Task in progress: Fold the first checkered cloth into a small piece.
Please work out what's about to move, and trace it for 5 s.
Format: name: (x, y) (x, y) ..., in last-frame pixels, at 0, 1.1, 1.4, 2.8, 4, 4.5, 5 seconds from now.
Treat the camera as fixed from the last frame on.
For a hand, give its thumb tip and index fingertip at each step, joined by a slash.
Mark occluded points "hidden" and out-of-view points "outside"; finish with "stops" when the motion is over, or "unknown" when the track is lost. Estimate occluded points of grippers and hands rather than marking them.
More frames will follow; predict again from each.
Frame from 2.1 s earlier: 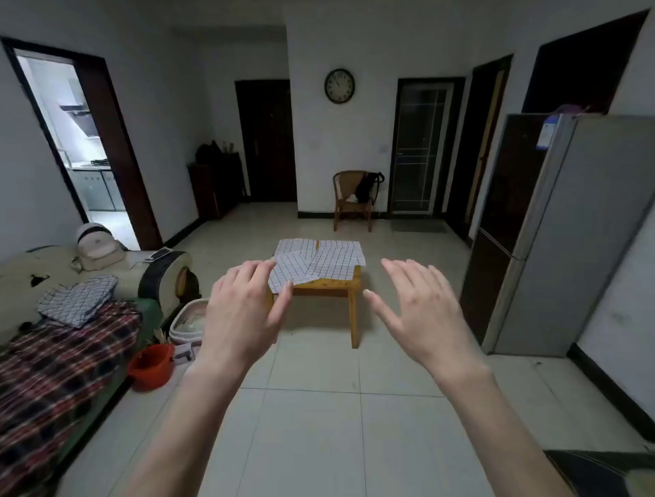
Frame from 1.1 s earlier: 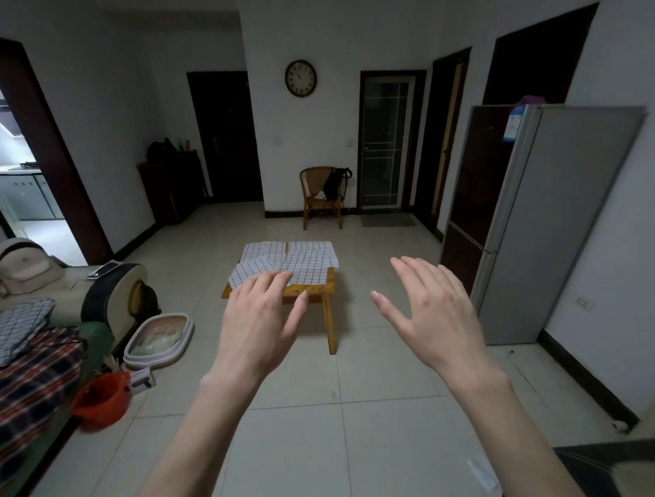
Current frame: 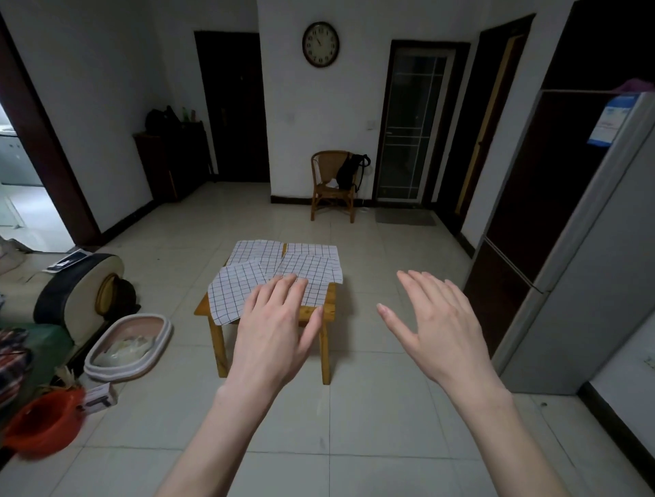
white checkered cloth: (310, 281) (310, 281) (310, 281) (310, 281) (310, 281) (301, 269) (301, 282)
left hand: (319, 305)/(300, 283) (365, 211)/(355, 203) (376, 198)/(366, 192) (334, 181)/(324, 180) (307, 223)/(298, 225) (308, 260)/(301, 265) (314, 274)/(305, 278)
right hand: (383, 305)/(402, 276) (395, 209)/(407, 204) (406, 193)/(414, 187) (350, 170)/(351, 167) (312, 214)/(303, 215) (308, 256)/(299, 257) (309, 272)/(299, 271)

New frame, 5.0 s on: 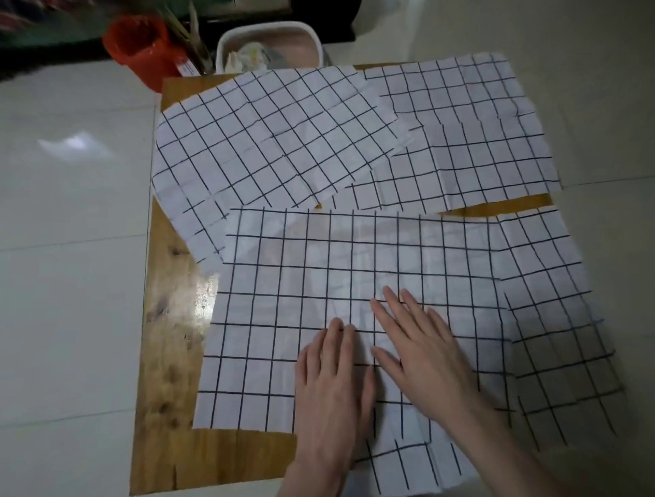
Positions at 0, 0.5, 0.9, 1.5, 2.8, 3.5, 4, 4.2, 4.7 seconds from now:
white checkered cloth: (353, 313) (369, 310) (371, 328) (366, 336) (350, 265) (345, 275) (352, 298) stops
left hand: (369, 368)/(348, 330) (364, 362)/(345, 321) (352, 361)/(346, 317) (333, 351)/(329, 309) (270, 227)/(274, 213) (264, 347)/(281, 324) (271, 388)/(298, 355) (295, 416)/(305, 363) (329, 425)/(321, 373)
right hand: (376, 344)/(379, 298) (378, 345)/(395, 311) (389, 344)/(391, 302) (385, 343)/(388, 309) (437, 228)/(432, 215) (458, 334)/(443, 314) (438, 371)/(434, 350) (405, 389)/(403, 352) (341, 425)/(354, 370)

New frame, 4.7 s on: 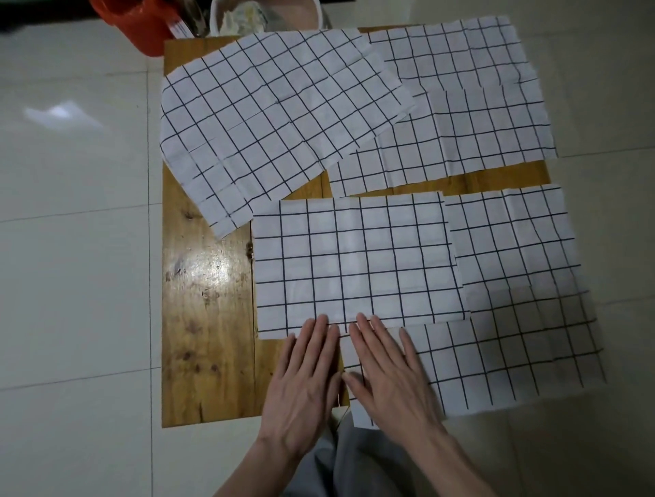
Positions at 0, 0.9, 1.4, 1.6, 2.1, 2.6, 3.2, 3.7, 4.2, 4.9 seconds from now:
white checkered cloth: (355, 264) (355, 265) (354, 265) (356, 264) (356, 265) (357, 265) (325, 263) (305, 265) (300, 268) (306, 275)
left hand: (336, 369)/(329, 326) (322, 366)/(312, 325) (320, 370)/(300, 325) (322, 369)/(303, 323) (357, 357)/(344, 311) (359, 361)/(352, 314) (324, 351)/(304, 300) (286, 349)/(254, 304) (282, 352)/(263, 310) (287, 346)/(267, 312)
right hand: (347, 369)/(359, 323) (420, 350)/(438, 314) (425, 343)/(446, 310) (439, 324)/(455, 305) (433, 309)/(467, 295) (436, 301)/(442, 300) (355, 316)/(352, 278) (285, 323)/(279, 293) (288, 332)/(278, 304) (340, 258)/(346, 262)

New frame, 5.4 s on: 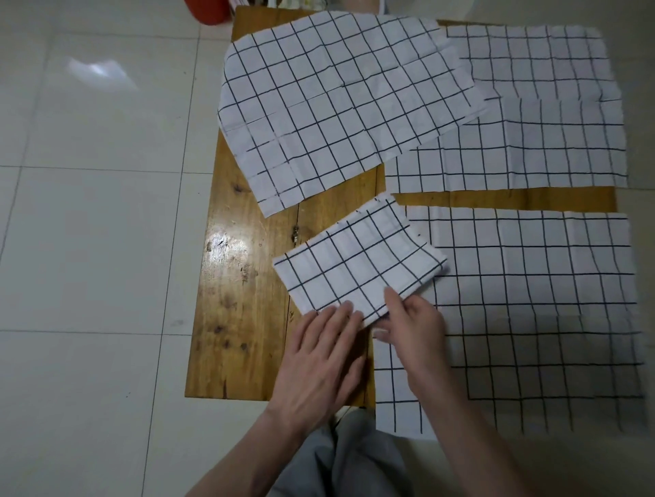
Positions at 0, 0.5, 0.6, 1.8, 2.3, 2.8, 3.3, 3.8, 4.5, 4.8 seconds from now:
white checkered cloth: (360, 262) (348, 264) (347, 265) (348, 267) (349, 268) (347, 267) (347, 265) (349, 264) (373, 264) (344, 262)
left hand: (359, 353)/(353, 310) (335, 353)/(328, 308) (340, 356)/(331, 309) (356, 374)/(339, 316) (352, 370)/(342, 319) (351, 369)/(343, 318) (335, 333)/(333, 301) (336, 333)/(334, 292) (344, 312)/(344, 281) (341, 314)/(339, 283)
right hand: (390, 290)/(382, 303) (346, 348)/(345, 303) (341, 357)/(344, 306) (385, 327)/(400, 282) (353, 369)/(355, 316) (399, 332)/(413, 288) (408, 295)/(424, 277) (404, 275)/(424, 262) (421, 286)/(443, 262) (376, 300)/(373, 269)

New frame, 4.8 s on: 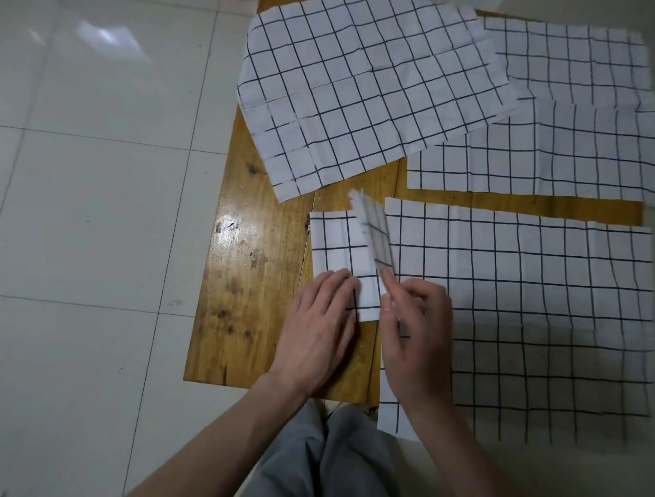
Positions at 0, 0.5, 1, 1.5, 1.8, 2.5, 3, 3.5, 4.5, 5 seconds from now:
white checkered cloth: (360, 256) (349, 262) (348, 262) (348, 266) (340, 253) (336, 252) (335, 252) (334, 252) (309, 252) (302, 271)
left hand: (351, 309)/(351, 277) (316, 310)/(312, 274) (326, 325)/(334, 299) (336, 345)/(340, 308) (299, 299)/(290, 262) (317, 335)/(309, 287) (320, 332)/(308, 287) (320, 330)/(309, 287) (275, 268)/(261, 239) (270, 293)/(258, 260)
right hand: (392, 298)/(392, 266) (336, 316)/(336, 277) (358, 302)/(348, 270) (373, 273)/(365, 249) (361, 297)/(370, 264) (316, 339)/(326, 290) (336, 329)/(349, 284) (366, 321)/(384, 280) (340, 271)/(349, 243) (323, 293)/(339, 255)

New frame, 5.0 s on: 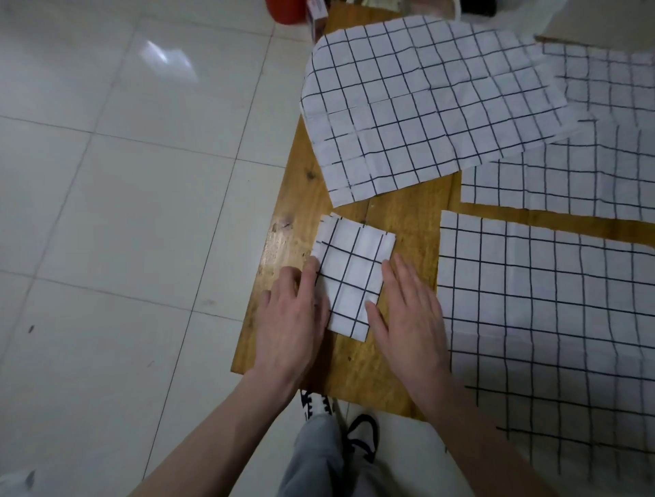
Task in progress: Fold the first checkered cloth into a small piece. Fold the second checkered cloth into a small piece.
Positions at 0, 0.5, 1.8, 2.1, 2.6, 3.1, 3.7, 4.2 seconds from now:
white checkered cloth: (350, 276) (331, 317) (294, 309) (299, 313) stops
white checkered cloth: (553, 343) (553, 343) (553, 343) (553, 343) (558, 347) (530, 349) (524, 348) (516, 356)
left hand: (321, 293)/(311, 260) (298, 350)/(286, 310) (347, 338)/(351, 307) (424, 344)/(426, 311) (543, 373)/(536, 328) (483, 378)/(485, 334) (508, 397)/(496, 350) (514, 394)/(496, 351)
right hand: (372, 298)/(389, 261) (352, 350)/(365, 305) (400, 353)/(409, 312) (495, 362)/(495, 322) (611, 380)/(606, 340) (568, 387)/(573, 347) (579, 377)/(576, 337) (578, 418)/(572, 383)

